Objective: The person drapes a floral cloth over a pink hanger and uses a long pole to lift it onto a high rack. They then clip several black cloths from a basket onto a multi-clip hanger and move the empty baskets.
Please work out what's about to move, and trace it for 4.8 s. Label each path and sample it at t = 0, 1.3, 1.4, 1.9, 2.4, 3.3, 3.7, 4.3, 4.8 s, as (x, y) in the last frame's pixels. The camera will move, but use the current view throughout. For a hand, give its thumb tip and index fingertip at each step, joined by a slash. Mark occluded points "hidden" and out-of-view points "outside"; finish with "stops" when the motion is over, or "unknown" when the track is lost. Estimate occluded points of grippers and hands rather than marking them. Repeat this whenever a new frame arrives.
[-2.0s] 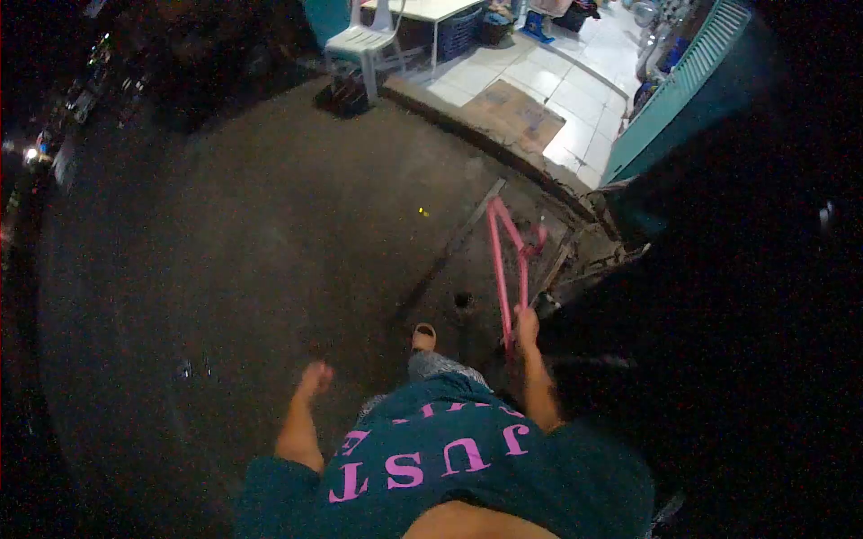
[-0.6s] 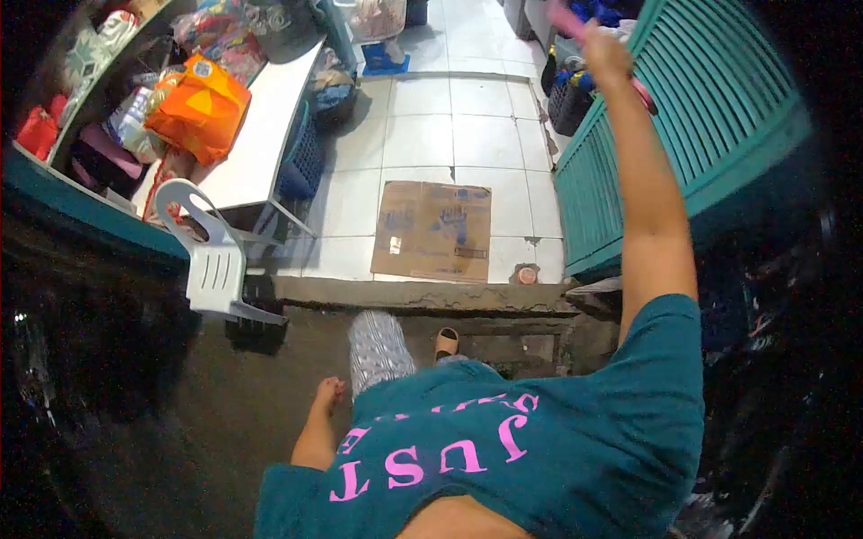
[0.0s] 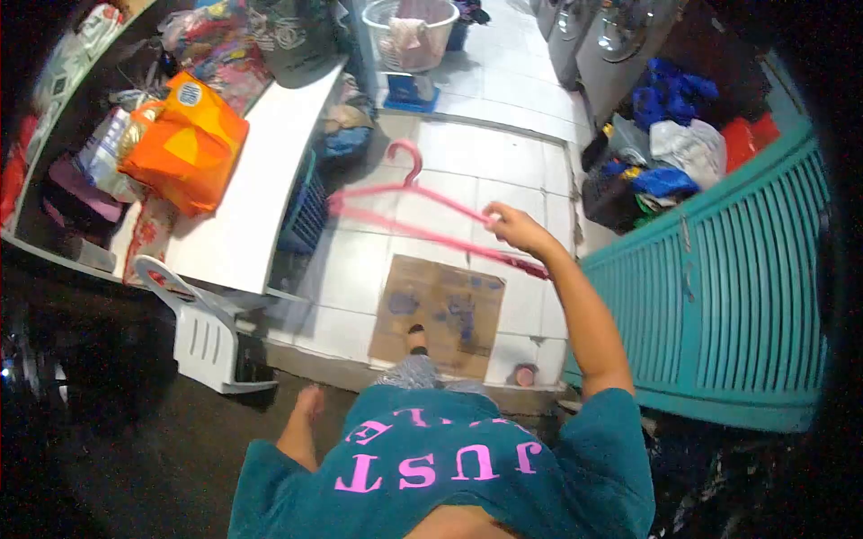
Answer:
large pink hanger: (429, 220) (524, 45) (519, 56) (463, 5) (427, 1) (401, 13) (404, 4) outside outside
pink and white floral cloth: (409, 30) (409, 30) (409, 30) (409, 30) (406, 36) (402, 35) (405, 22) (405, 6) outside
left hand: (319, 391)/(322, 394) (360, 139)/(358, 144) (379, 94)/(373, 101) (401, 26)/(378, 36) (397, 20)/(396, 27) (405, 29)/(386, 24) (398, 9)/(388, 7) outside outside
right hand: (493, 220)/(491, 211) (533, 59)/(537, 60) (526, 57)/(529, 58) (483, 5)/(482, 6) outside (418, 9)/(412, 13) outside/(414, 3) outside outside

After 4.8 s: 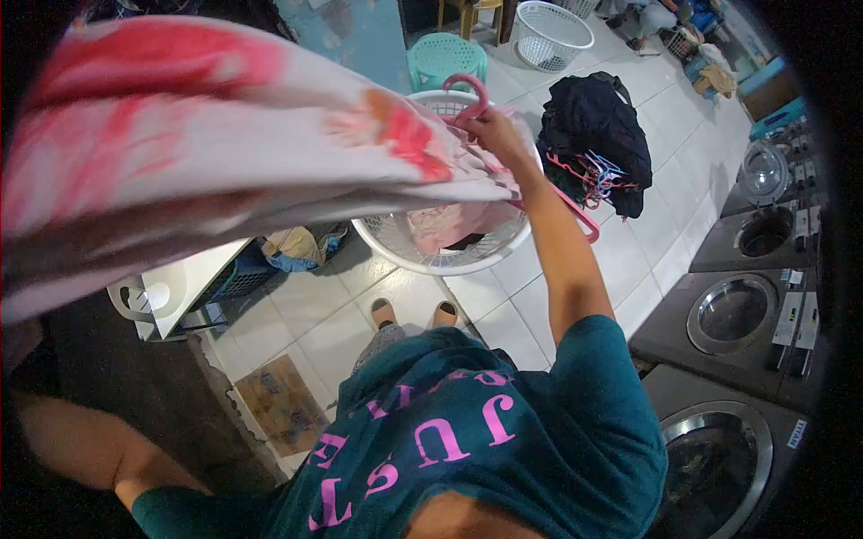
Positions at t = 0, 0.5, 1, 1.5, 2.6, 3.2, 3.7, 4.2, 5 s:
large pink hanger: (502, 155) (531, 39) hidden hidden hidden hidden hidden (85, 504) hidden
pink and white floral cloth: (310, 148) (345, 260) (254, 228) (188, 248) (189, 232) (166, 275) (102, 423) (163, 416) (102, 432)
right hand: (461, 121)/(460, 123) (583, 31)/(579, 19) unknown

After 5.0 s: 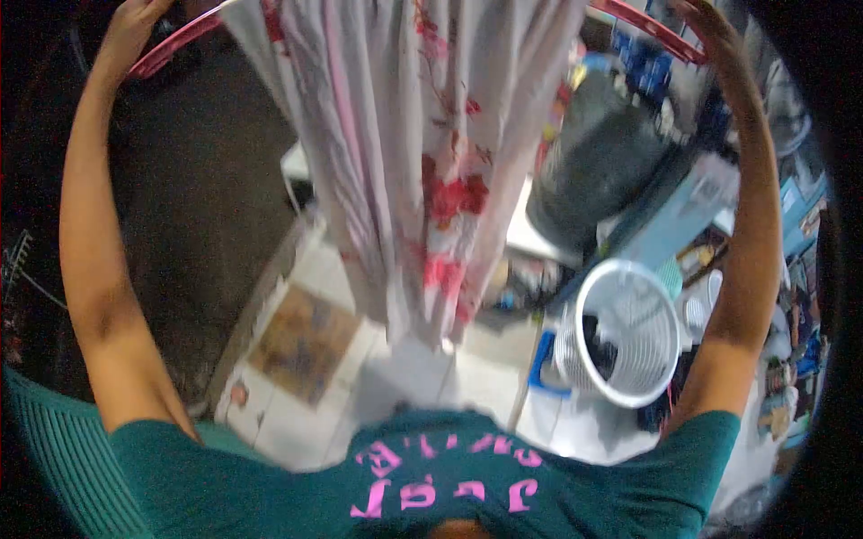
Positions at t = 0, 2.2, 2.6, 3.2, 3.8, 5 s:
large pink hanger: (634, 16) hidden hidden (519, 52) (569, 25) outside
pink and white floral cloth: (418, 155) hidden hidden (500, 215) (509, 200) (491, 163)

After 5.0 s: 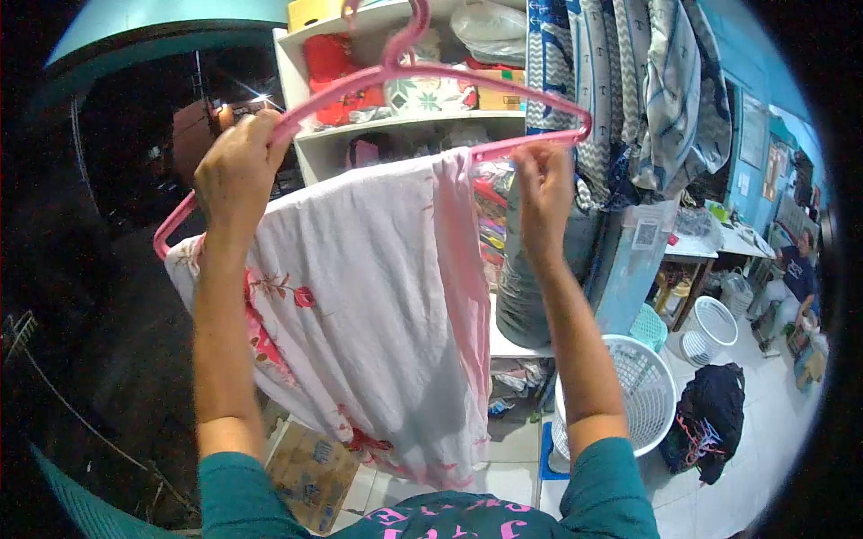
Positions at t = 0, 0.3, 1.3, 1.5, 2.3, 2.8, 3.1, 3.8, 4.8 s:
large pink hanger: (391, 115) (400, 104) (281, 116) (286, 122) (349, 98) (380, 92) (374, 92) (375, 63) (397, 66)
pink and white floral cloth: (364, 310) (356, 318) (335, 318) (338, 322) (380, 302) (404, 297) (411, 301) (401, 285) (416, 296)
left hand: (298, 132)/(283, 123) (279, 127)/(262, 115) (147, 164)/(138, 155) (158, 153)/(152, 139) (280, 170)/(283, 167) (252, 172)/(256, 169) (269, 184)/(270, 183) (252, 168)/(247, 153) (253, 158)/(258, 153)
right hand: (512, 151)/(519, 146) (471, 181)/(462, 170) (464, 173)/(446, 133) (454, 175)/(450, 146) (487, 132)/(493, 114) (534, 137)/(540, 117) (547, 140)/(552, 120) (607, 119)/(603, 87) (627, 132)/(629, 112)

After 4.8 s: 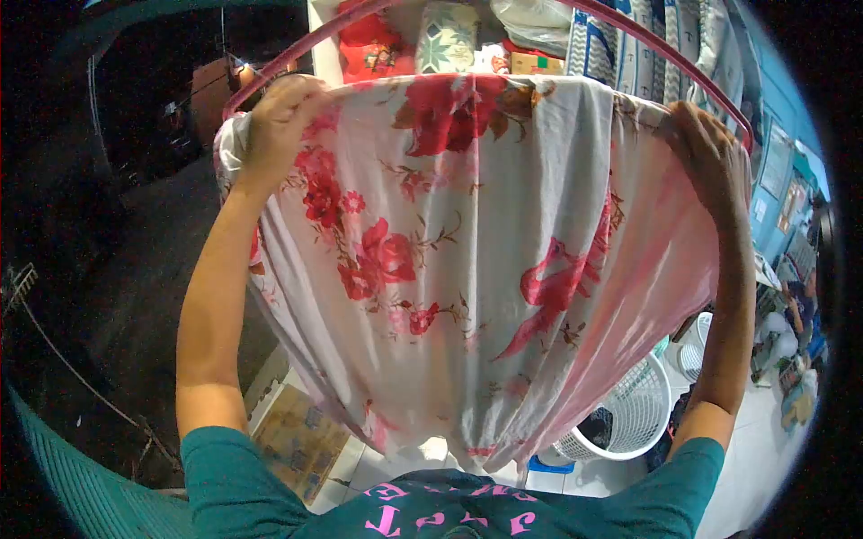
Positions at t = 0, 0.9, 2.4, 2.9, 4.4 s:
large pink hanger: (485, 27) (506, 31) (426, 17) (468, 53) (488, 53)
pink and white floral cloth: (472, 256) (481, 275) (482, 236) (494, 267) (465, 284)
left hand: (308, 95)/(313, 92) (238, 121)/(240, 113) (193, 123)/(187, 120) (212, 115)/(209, 109) (348, 56)/(331, 55)
right hand: (679, 132)/(682, 115) (701, 161)/(705, 143) (672, 107)/(675, 93) (651, 145)/(654, 119) (680, 159)/(694, 131)

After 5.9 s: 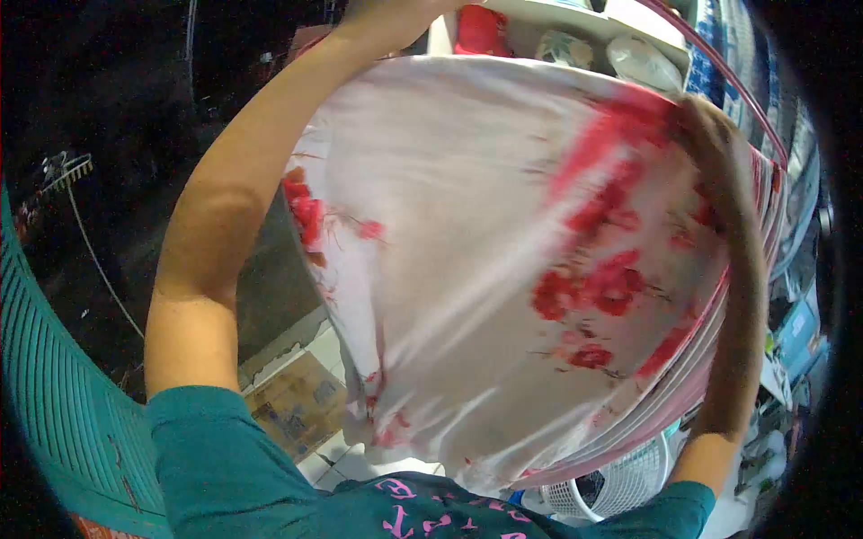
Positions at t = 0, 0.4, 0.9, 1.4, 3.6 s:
large pink hanger: (593, 27) outside (500, 7) (553, 41) hidden
pink and white floral cloth: (519, 263) (478, 215) (474, 228) (506, 242) (737, 456)
left hand: outside outside outside (436, 16)/(413, 5) unknown
right hand: (657, 113)/(660, 91) (577, 65)/(577, 37) (566, 99)/(572, 70) (689, 88)/(693, 85) (664, 313)/(682, 289)

